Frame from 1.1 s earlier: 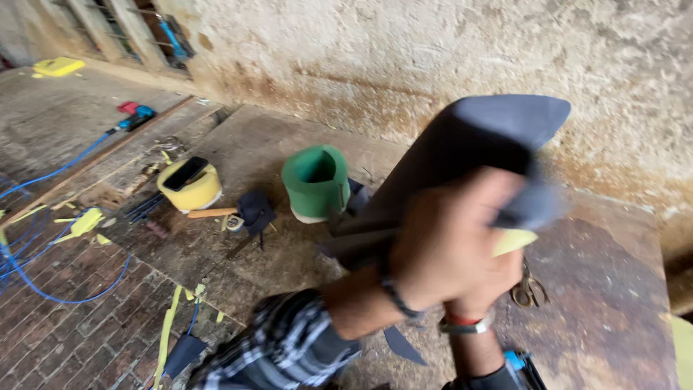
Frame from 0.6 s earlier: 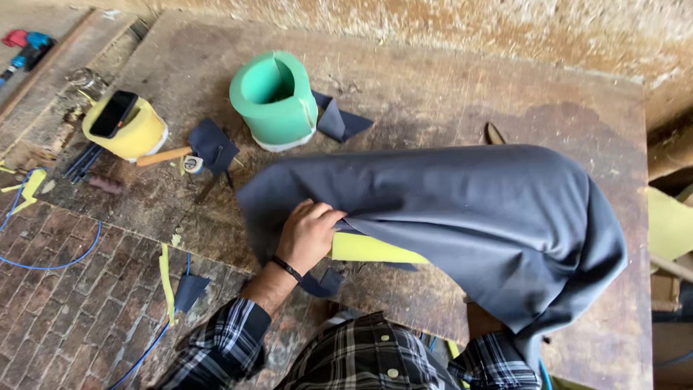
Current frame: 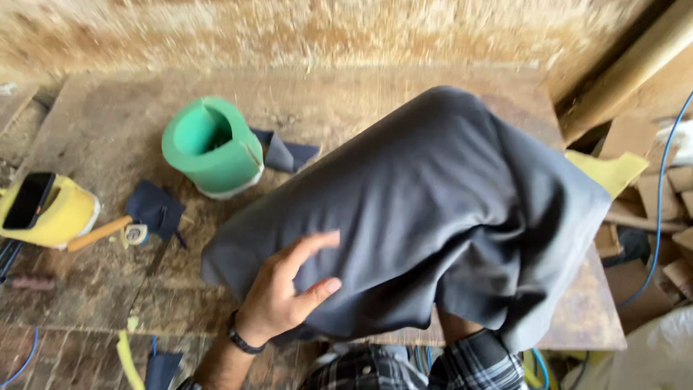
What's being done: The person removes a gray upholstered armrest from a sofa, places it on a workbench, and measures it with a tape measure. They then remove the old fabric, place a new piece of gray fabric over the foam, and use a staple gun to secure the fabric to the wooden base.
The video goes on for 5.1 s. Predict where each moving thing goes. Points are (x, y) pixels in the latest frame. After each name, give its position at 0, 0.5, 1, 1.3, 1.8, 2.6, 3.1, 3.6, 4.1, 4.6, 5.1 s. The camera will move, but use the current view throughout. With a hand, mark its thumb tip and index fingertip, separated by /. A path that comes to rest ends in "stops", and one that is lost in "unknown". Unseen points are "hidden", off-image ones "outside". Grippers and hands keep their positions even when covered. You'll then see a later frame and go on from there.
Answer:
gray fabric-covered armrest: (417, 222) (336, 119) (281, 118) (277, 135) (280, 126) (285, 115) (293, 105) (275, 107) (291, 122) (370, 150) (386, 146)
left hand: (341, 293)/(339, 249) (250, 235)/(239, 52) (261, 163)/(166, 113) (29, 134)/(30, 104) (1, 41)/outside (188, 135)/(182, 115) (249, 189)/(245, 186) (259, 187)/(254, 178) (217, 105)/(160, 65) (262, 141)/(256, 36) (277, 151)/(299, 63)
right hand: (463, 232)/(474, 196) (311, 172)/(303, 126) (222, 162)/(210, 122) (198, 184)/(177, 123) (201, 161)/(181, 122) (208, 162)/(198, 127) (239, 61)/(228, 26) (245, 77)/(230, 71) (257, 115)/(249, 125) (298, 134)/(296, 123) (314, 129)/(316, 126)

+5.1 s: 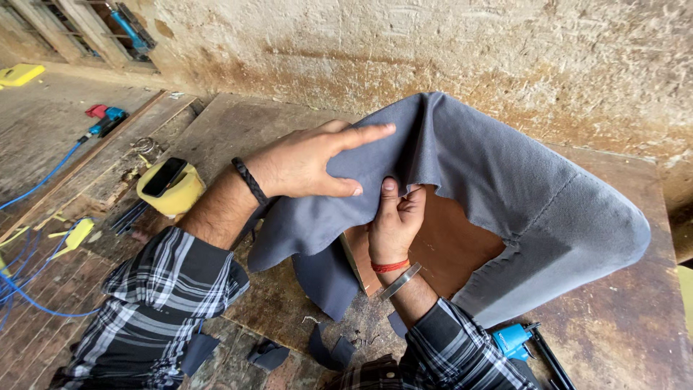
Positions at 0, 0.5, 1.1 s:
blue pneumatic staple gun: (524, 353) (524, 353) (509, 345)
left hand: (356, 194)/(391, 133) (352, 207)/(393, 174) (353, 210)/(403, 170)
right hand: (391, 181)/(393, 179) (401, 240)/(403, 242) (502, 367)/(523, 347)

